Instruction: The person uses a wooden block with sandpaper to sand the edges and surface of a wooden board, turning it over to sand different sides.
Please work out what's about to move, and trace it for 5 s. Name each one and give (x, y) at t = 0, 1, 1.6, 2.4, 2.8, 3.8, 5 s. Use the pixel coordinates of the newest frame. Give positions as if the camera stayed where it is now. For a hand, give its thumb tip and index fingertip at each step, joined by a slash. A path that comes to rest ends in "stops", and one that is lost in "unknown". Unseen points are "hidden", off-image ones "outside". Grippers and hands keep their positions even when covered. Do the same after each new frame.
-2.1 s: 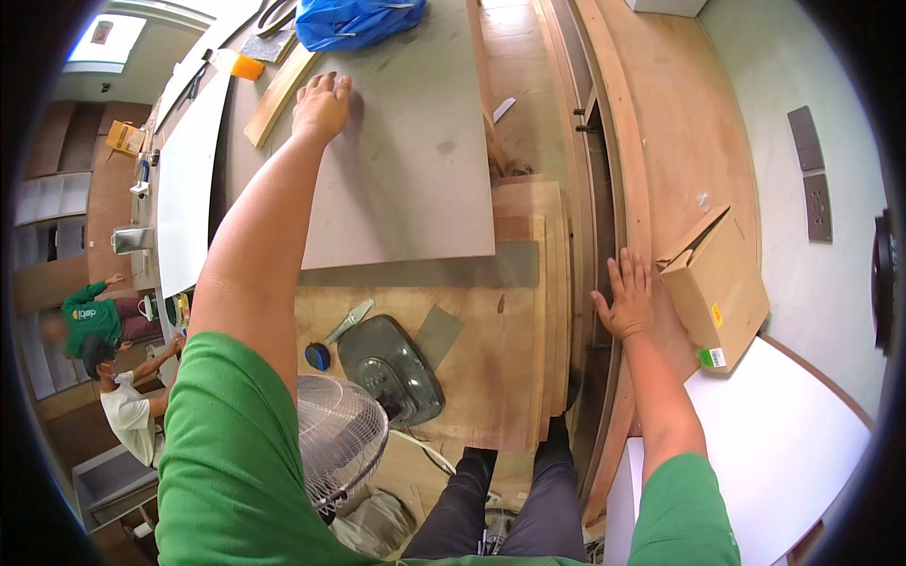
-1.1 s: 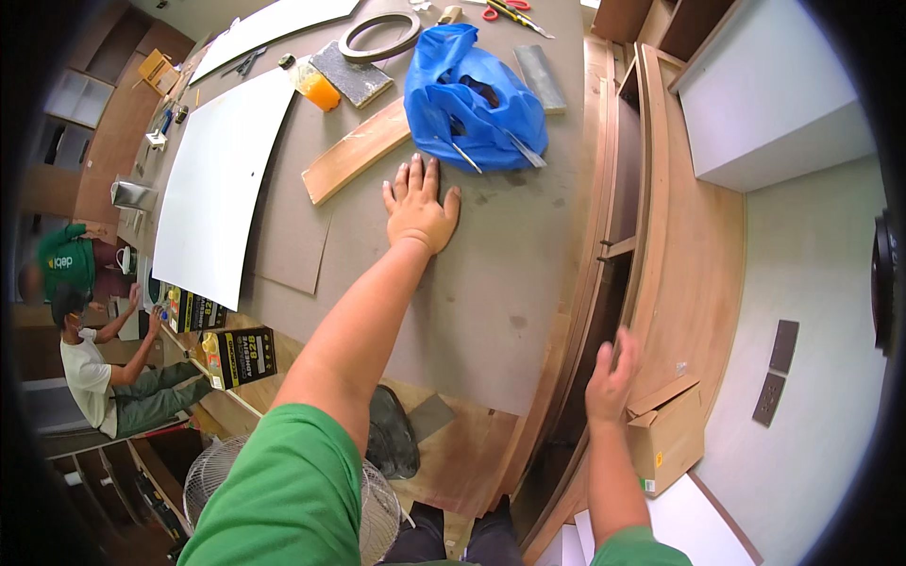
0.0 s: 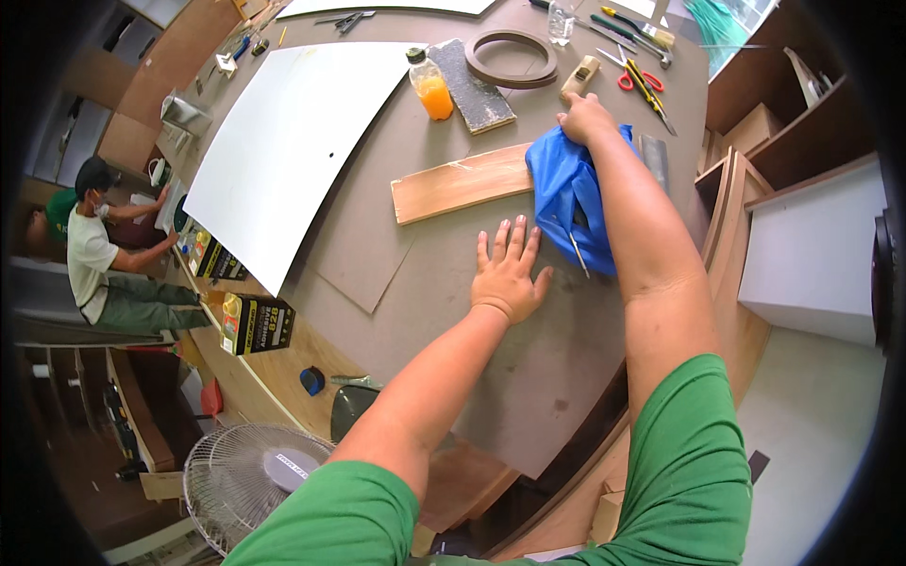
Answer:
small wooden hand plane: (579, 79) (610, 69) (689, 404) (573, 470) (545, 490) (499, 564) outside
left hand: (546, 270)/(530, 227) (545, 271)/(530, 228) (531, 239)/(520, 200) unknown
right hand: (558, 116)/(566, 96) (628, 70)/(625, 67) (686, 434)/(683, 419) (579, 489)/(573, 480) (559, 500)/(547, 500) (540, 561)/(523, 555) outside

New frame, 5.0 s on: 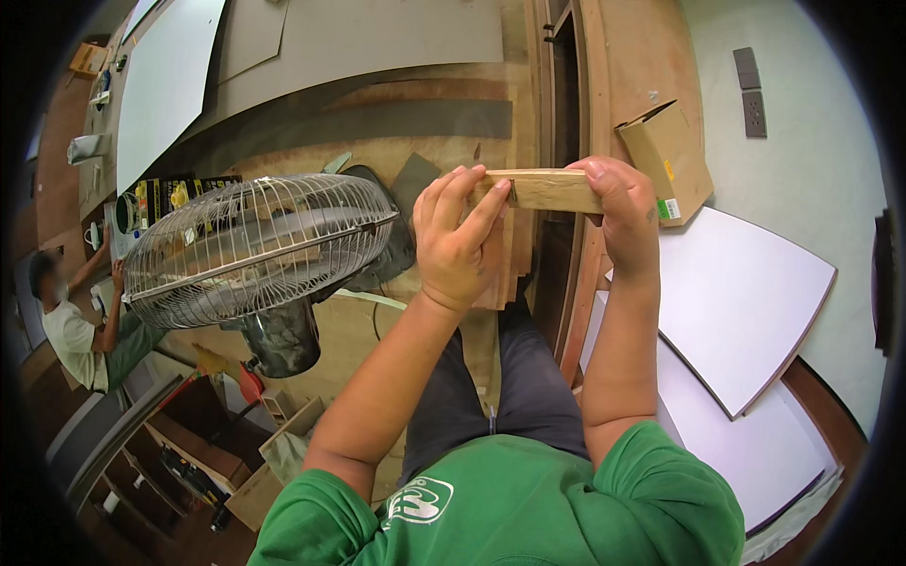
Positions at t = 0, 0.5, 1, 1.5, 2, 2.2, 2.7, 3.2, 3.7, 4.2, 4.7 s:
small wooden hand plane: (532, 190) (523, 195) (514, 200) (513, 203) (535, 194) (532, 198) (484, 274) (452, 350) (463, 353) (463, 339) (450, 336)
left hand: (497, 205)/(502, 183) (491, 201)/(491, 191) (489, 206)/(489, 199) (481, 209)/(480, 205) (455, 280)/(454, 277) (455, 295)/(459, 281) (462, 321)/(446, 275) (434, 359)/(431, 324) (445, 368)/(446, 346) (465, 358)/(458, 349) (446, 355)/(443, 354)
right hand: (596, 164)/(568, 176) (577, 167)/(562, 186) (553, 173)/(553, 190) (554, 173)/(550, 191) (598, 162)/(572, 180) (594, 164)/(568, 182) (510, 237)/(514, 257) (482, 338)/(481, 352) (516, 362)/(503, 376) (521, 403)/(520, 411) (497, 430)/(503, 421)

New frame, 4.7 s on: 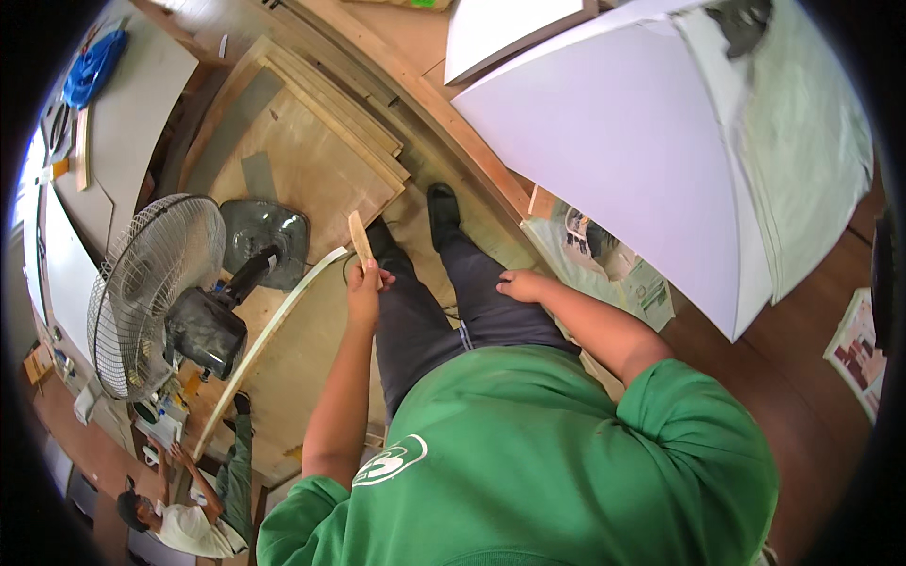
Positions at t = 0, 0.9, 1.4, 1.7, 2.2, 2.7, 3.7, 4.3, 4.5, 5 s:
small wooden hand plane: (361, 243) (369, 161) (375, 200) (370, 232) (367, 293) (374, 274) (361, 205) (286, 24) (275, 2) (298, 11)
left hand: (369, 259)/(375, 263) (379, 165)/(381, 172) (378, 207)/(383, 204) (381, 244)/(390, 245) (374, 295)/(380, 290) (381, 283)/(385, 279) (365, 210)/(368, 206) (272, 24)/(288, 13) (254, 0)/outside (273, 5)/outside
right hand: (496, 287)/(500, 277) (517, 360)/(515, 362) (531, 318)/(526, 317) (538, 330)/(534, 331) (566, 315)/(563, 318) (536, 307)/(537, 301) (373, 30)/(386, 21) (381, 37)/(392, 20) stops

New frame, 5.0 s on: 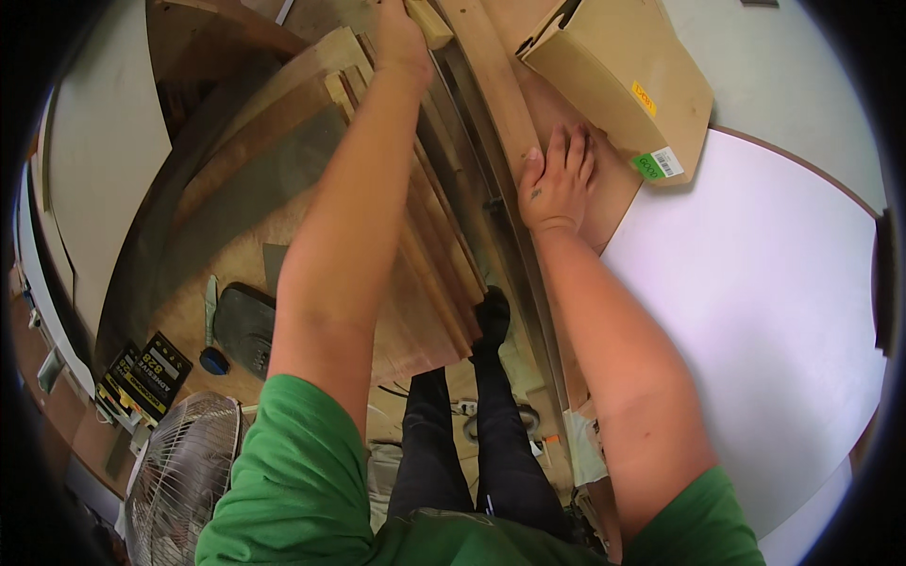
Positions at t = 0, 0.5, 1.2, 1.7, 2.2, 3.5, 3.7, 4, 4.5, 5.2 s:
small wooden hand plane: (426, 18) (455, 108) (483, 187) (502, 249) (518, 282) (483, 121) (487, 126) (490, 133) (492, 171) (502, 189)
left hand: outside (433, 95)/(467, 87) (466, 184)/(486, 166) (488, 247)/(506, 224) (508, 284)/(518, 259) (457, 77)/(453, 83) (467, 86)/(460, 96) (474, 107)/(467, 113) (502, 173)/(491, 183) (511, 191)/(497, 199)

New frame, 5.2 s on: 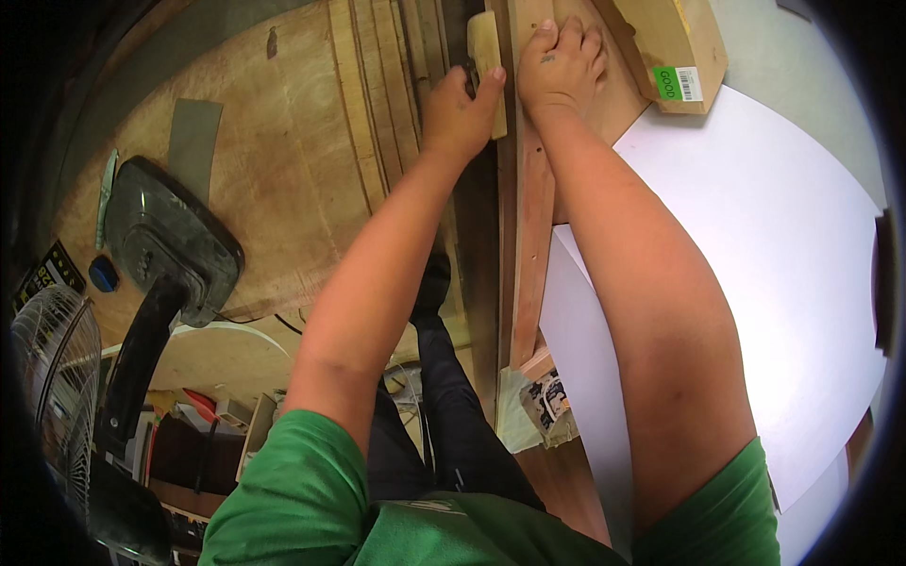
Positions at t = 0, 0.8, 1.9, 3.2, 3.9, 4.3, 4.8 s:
small wooden hand plane: (487, 74) (488, 123) (493, 174) (464, 323) (485, 0) (491, 13) (479, 45)
left hand: (500, 74)/(475, 88) (501, 126)/(478, 142) (504, 184)/(485, 184) (472, 340)/(460, 335) outside outside (497, 47)/(473, 59)

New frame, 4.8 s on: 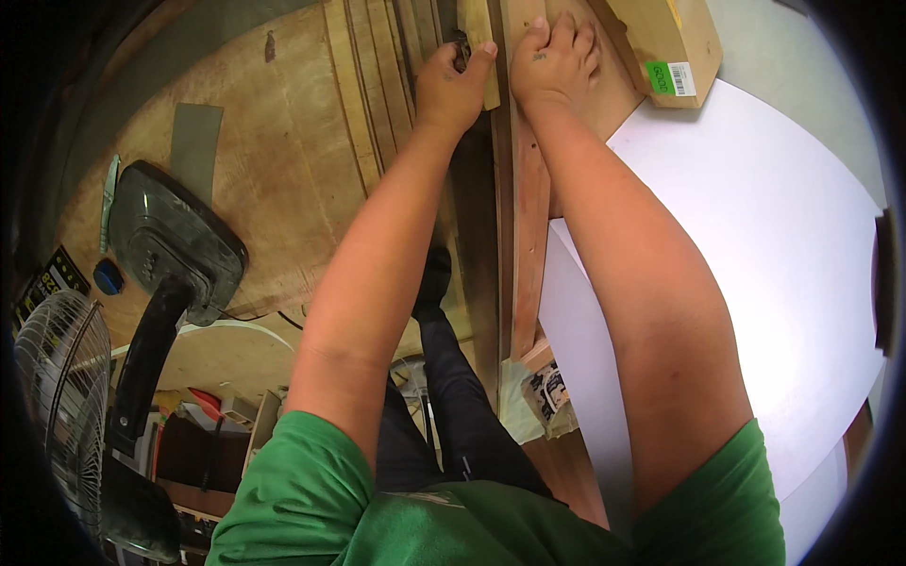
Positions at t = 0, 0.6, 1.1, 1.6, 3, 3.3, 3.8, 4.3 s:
small wooden hand plane: (478, 45) (485, 67) (491, 116) (495, 138) (477, 80) (476, 74) (441, 93) (435, 226)
left hand: (495, 47)/(473, 59) (502, 71)/(478, 85) (504, 120)/(484, 131) (505, 144)/(489, 146) (468, 69)/(482, 55) (470, 61)/(484, 47) (415, 81)/(461, 77) (427, 219)/(430, 236)

